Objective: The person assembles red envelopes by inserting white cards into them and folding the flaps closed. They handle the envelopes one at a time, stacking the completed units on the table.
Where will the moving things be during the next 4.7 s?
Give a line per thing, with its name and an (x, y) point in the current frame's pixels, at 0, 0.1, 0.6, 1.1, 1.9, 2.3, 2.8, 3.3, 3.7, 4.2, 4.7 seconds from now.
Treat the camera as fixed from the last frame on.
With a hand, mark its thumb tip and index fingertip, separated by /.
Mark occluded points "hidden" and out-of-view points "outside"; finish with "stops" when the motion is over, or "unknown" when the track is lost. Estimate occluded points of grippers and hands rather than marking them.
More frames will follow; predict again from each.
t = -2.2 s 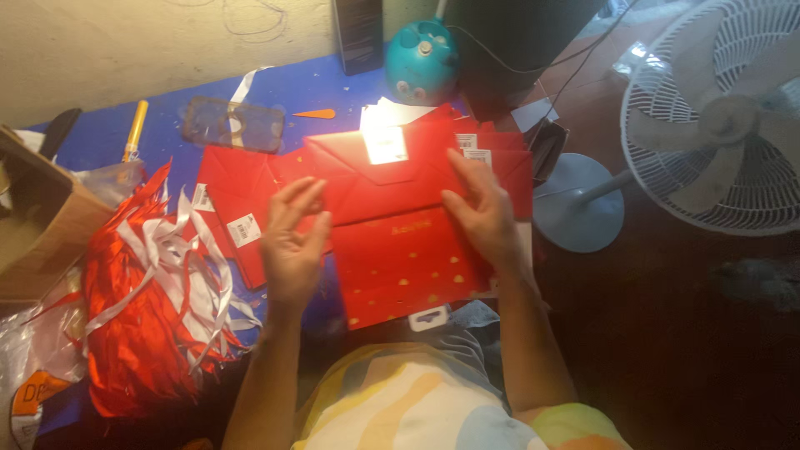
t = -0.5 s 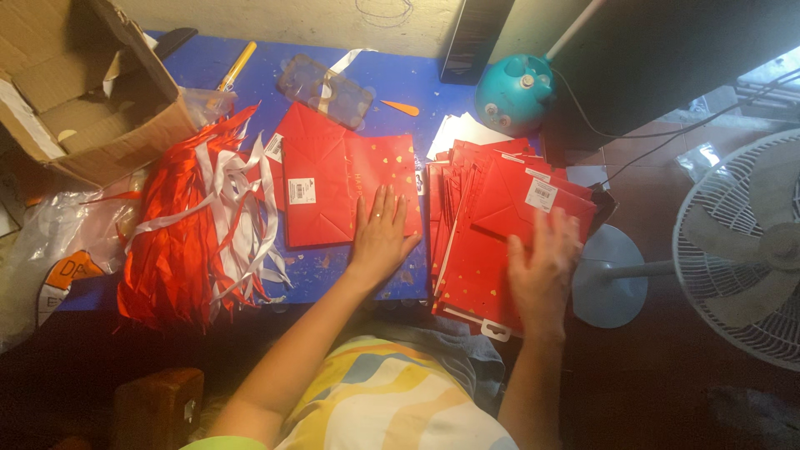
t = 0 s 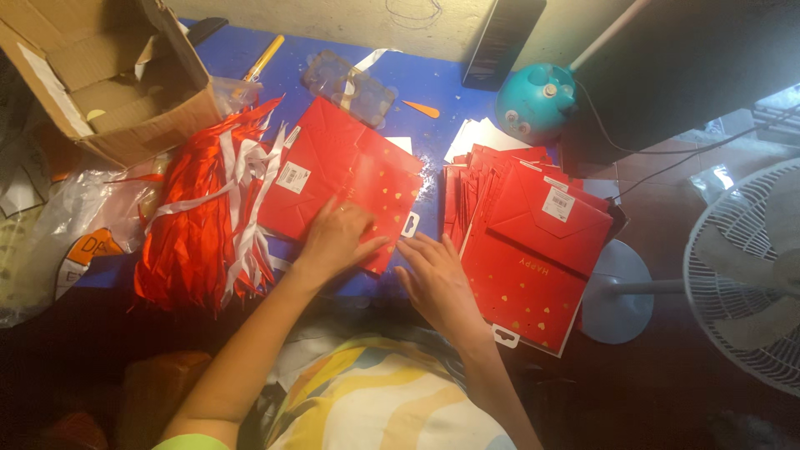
red paper gift bag with gold hearts: (348, 185) (347, 184) (347, 182) (352, 177) (326, 205) (320, 206) (313, 206) (316, 210) (330, 233) (340, 242) (336, 236)
small red gift tag with white back: (400, 145) (400, 145) (400, 145) (400, 145) (400, 145) (405, 160) (411, 177) (401, 190) (416, 170) (414, 187) (414, 187)
left hand: (384, 243)/(370, 225) (390, 248)/(369, 203) (368, 224)/(364, 221) (354, 222)/(359, 212) (278, 201)/(283, 175) (275, 229)/(274, 237) (291, 244)/(267, 201) (252, 245)/(247, 185) (250, 248)/(266, 190) (267, 255)/(287, 203) (263, 254)/(287, 200)
right hand: (400, 271)/(400, 242) (399, 273)/(398, 246) (395, 275)/(391, 244) (386, 252)/(389, 249) (366, 259)/(356, 254) (399, 140)/(404, 136) (401, 146)/(402, 140) (412, 139)/(412, 137) (445, 147)/(445, 149) (475, 144)/(480, 108) (467, 99)/(475, 81)

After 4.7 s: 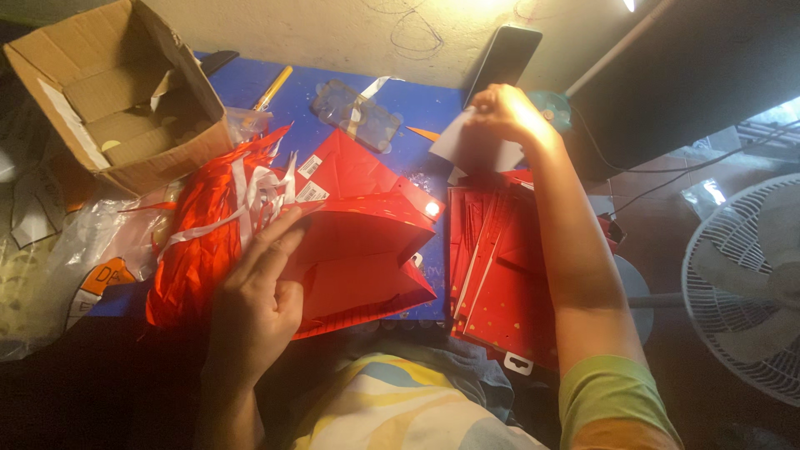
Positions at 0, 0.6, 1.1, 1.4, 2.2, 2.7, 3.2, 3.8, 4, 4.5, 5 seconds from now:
red paper gift bag with gold hearts: (352, 262) (342, 269) (346, 269) (346, 272) (350, 274) (358, 272) (380, 241) (414, 248) (406, 244) (418, 250) (398, 225)
white card: (472, 144) (411, 160) (406, 162) (403, 166) (402, 167) (413, 153) (386, 270) hidden hidden hidden hidden
white card: hidden (402, 129) (396, 133) hidden hidden (418, 163) stops
left hand: (277, 279)/(300, 226) (258, 283)/(276, 232) (260, 286)/(281, 237) (263, 284)/(284, 239) (272, 290)/(291, 249) (279, 278)/(301, 236) (347, 250)/(344, 199) (362, 279)/(390, 227) (352, 276)/(378, 221) (358, 282)/(383, 231) (371, 279)/(352, 202)
right hand: (466, 122)/(473, 105) (433, 156)/(423, 116) (424, 184)/(408, 119) (425, 196)/(405, 138) (418, 197)/(405, 139) (433, 142)/(432, 137) (427, 228)/(422, 223) (420, 236)/(413, 234) (419, 243)/(409, 239) (388, 279)/(369, 273) (479, 229)/(483, 180)

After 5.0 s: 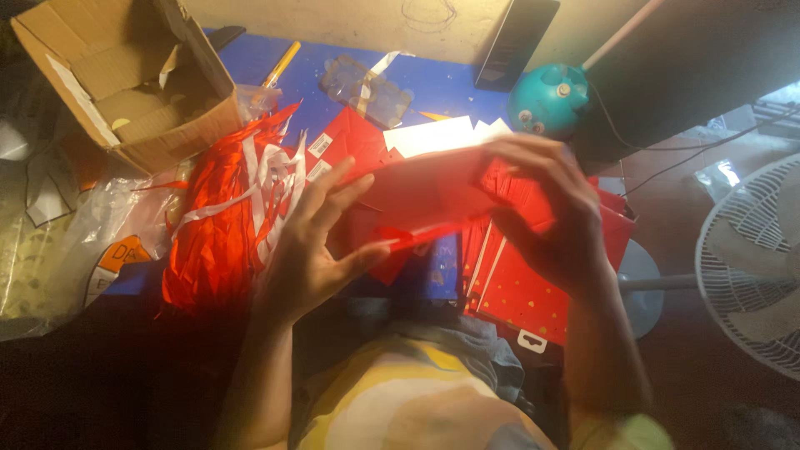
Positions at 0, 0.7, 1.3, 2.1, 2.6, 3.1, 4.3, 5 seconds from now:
red paper gift bag with gold hearts: (412, 200) (407, 213) (398, 224) (532, 237) (572, 254) (568, 252) (554, 245) (560, 249)
red paper gift bag with gold hearts: (344, 162) (344, 162) (344, 162) (344, 162) (344, 162) (344, 162) (364, 201) (392, 214)
left hand: (385, 255)/(365, 178) (358, 247)/(344, 194) (328, 222)/(340, 204) (413, 236)/(422, 224) (474, 251)/(502, 237) (489, 257)/(506, 233) (388, 269)/(383, 220) (380, 242)/(385, 224)
right hand: (494, 204)/(500, 153) (452, 242)/(448, 183) (457, 214)/(439, 194) (526, 230)/(533, 204) (557, 270)/(583, 247) (499, 251)/(539, 220) (533, 241)/(567, 210) (393, 249)/(388, 242)

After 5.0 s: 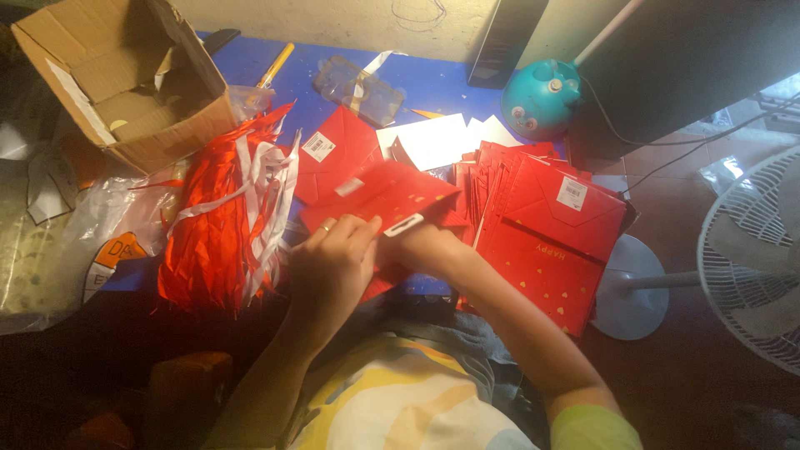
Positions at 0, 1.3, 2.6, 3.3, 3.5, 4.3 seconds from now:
red paper gift bag with gold hearts: (381, 210) (376, 225) (375, 215) (411, 223) (402, 219) (409, 221)
white card: (428, 141) (420, 155) (410, 254) hidden hidden hidden
left hand: (373, 240)/(377, 222) (310, 265)/(324, 245) (354, 262)/(346, 203) (378, 243)/(403, 187) (383, 246)/(405, 194) (381, 257)/(409, 204)
right hand: (388, 247)/(383, 241) (460, 140)/(454, 124) (453, 215)/(451, 206) (425, 195)/(416, 188) (424, 202)/(413, 193) (377, 227)/(363, 214)

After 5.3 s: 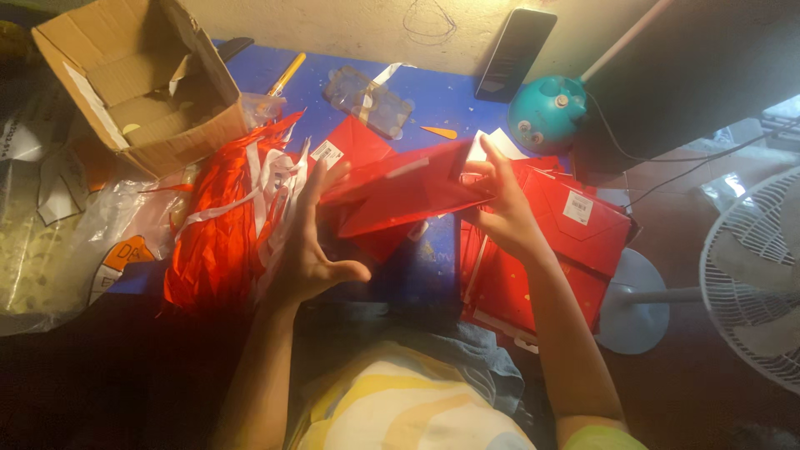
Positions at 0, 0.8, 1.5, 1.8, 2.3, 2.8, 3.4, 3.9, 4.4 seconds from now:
red paper gift bag with gold hearts: (406, 190) (397, 242) (402, 259) (507, 272) (548, 259) (543, 259) (554, 256) (538, 257) (538, 257)
red paper gift bag with gold hearts: (356, 156) (356, 156) (356, 156) (356, 156) (356, 156) (365, 184) (358, 185) (376, 201) (373, 211)
left hand: (368, 277)/(316, 164) (319, 244)/(348, 223) (322, 238)/(347, 223) (432, 259)/(443, 251) (478, 257)/(506, 246) (414, 255)/(394, 193) (381, 237)/(379, 229) (371, 227)/(371, 220) (309, 208)/(324, 180)
right hand: (455, 214)/(483, 140) (457, 231)/(431, 213) (484, 250)/(469, 236) (576, 276)/(559, 265) (544, 280)/(572, 251) (501, 273)/(537, 237) (513, 265)/(529, 238) (377, 251)/(378, 247) (371, 258)/(370, 252)

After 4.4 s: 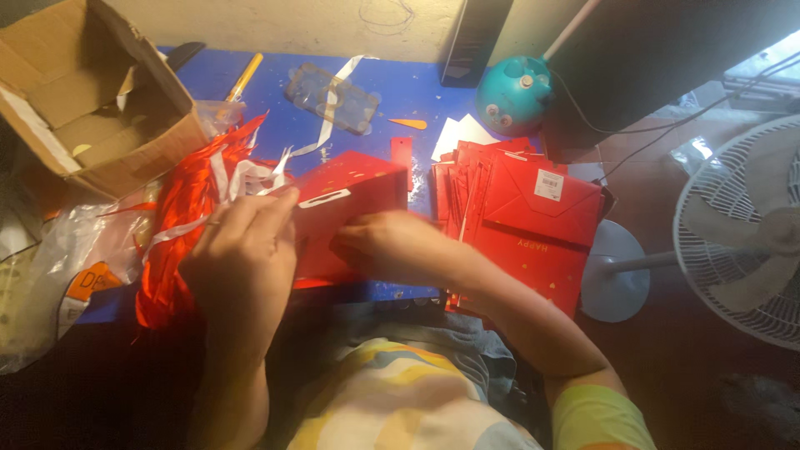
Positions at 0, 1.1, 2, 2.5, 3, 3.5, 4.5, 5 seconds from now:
red paper gift bag with gold hearts: (344, 212) (341, 240) (346, 243) (347, 243) (349, 242) (349, 235) (343, 230) (341, 222)
white card: (465, 132) (458, 138) (459, 139) (460, 138) (456, 138) (452, 118) (392, 125) (357, 233)
left hand: (279, 215)/(291, 185) (299, 280)/(313, 262) (320, 295)/(333, 276) (318, 290)/(332, 272) (316, 285)/(331, 270) (304, 270)/(315, 247) (313, 244)/(293, 220) (272, 243)/(257, 193)
right hand: (351, 258)/(350, 252) (460, 114)/(472, 118) (475, 143)/(488, 132) (473, 131)/(479, 124) (464, 145)/(467, 114) (447, 89)/(455, 75) (465, 98)/(464, 99) (444, 217)/(426, 216)

